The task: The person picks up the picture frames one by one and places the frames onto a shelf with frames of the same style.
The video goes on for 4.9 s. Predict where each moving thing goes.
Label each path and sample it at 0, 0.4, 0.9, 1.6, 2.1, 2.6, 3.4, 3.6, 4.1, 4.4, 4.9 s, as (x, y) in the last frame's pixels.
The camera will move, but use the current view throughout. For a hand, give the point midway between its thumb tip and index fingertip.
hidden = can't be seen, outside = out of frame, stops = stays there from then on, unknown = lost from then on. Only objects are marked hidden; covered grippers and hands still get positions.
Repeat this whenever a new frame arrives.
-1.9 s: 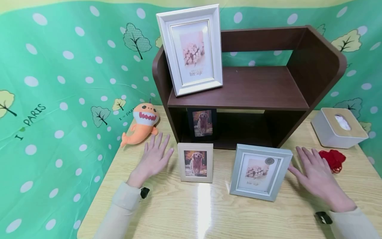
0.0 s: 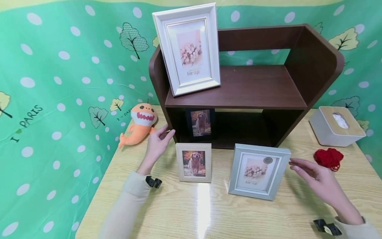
light blue-gray picture frame with flower print: (257, 171) (257, 171) (257, 171) (257, 172) (257, 171) (257, 172) (257, 171) (259, 170) (265, 164) (270, 162) (276, 154)
right hand: (292, 165) (290, 169) (284, 175) (280, 177) (279, 179) (279, 178) (279, 178) (281, 176) (291, 170) (297, 167) (306, 159)

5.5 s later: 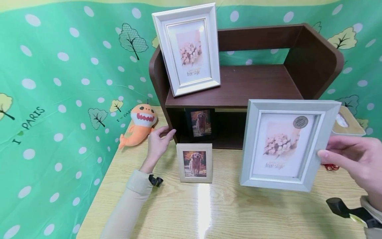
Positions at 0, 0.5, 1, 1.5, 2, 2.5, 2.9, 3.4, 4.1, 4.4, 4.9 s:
light blue-gray picture frame with flower print: (285, 145) (300, 127) (303, 101) (307, 73) (289, 59) (278, 51) (271, 50) (268, 46) (264, 46) stops
right hand: (318, 148) (338, 128) unknown

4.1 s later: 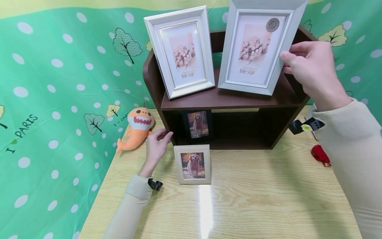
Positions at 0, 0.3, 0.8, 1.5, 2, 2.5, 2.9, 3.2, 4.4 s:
right hand: (285, 48) (284, 48) (284, 50) (283, 51) (282, 51) (281, 51) (279, 50) (279, 50) (287, 70)

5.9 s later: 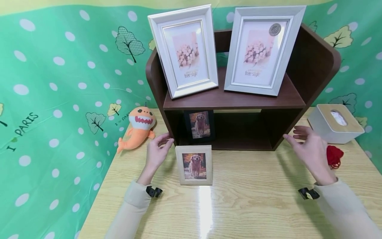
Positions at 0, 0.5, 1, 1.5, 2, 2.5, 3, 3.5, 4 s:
small beige picture frame with dog photo: (194, 165) (194, 165) (194, 165) (194, 165) (195, 165) (196, 164) (205, 161) (224, 148) (237, 140)
left hand: (169, 138) (167, 145) (170, 159) (179, 167) (179, 168) (181, 167) (190, 161) (208, 147) (220, 138)

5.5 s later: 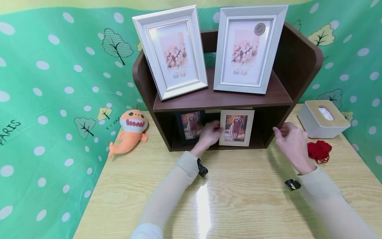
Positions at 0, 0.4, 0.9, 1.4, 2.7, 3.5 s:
left hand: (222, 127) (222, 125) (222, 125) (222, 123) (208, 133) (189, 144)

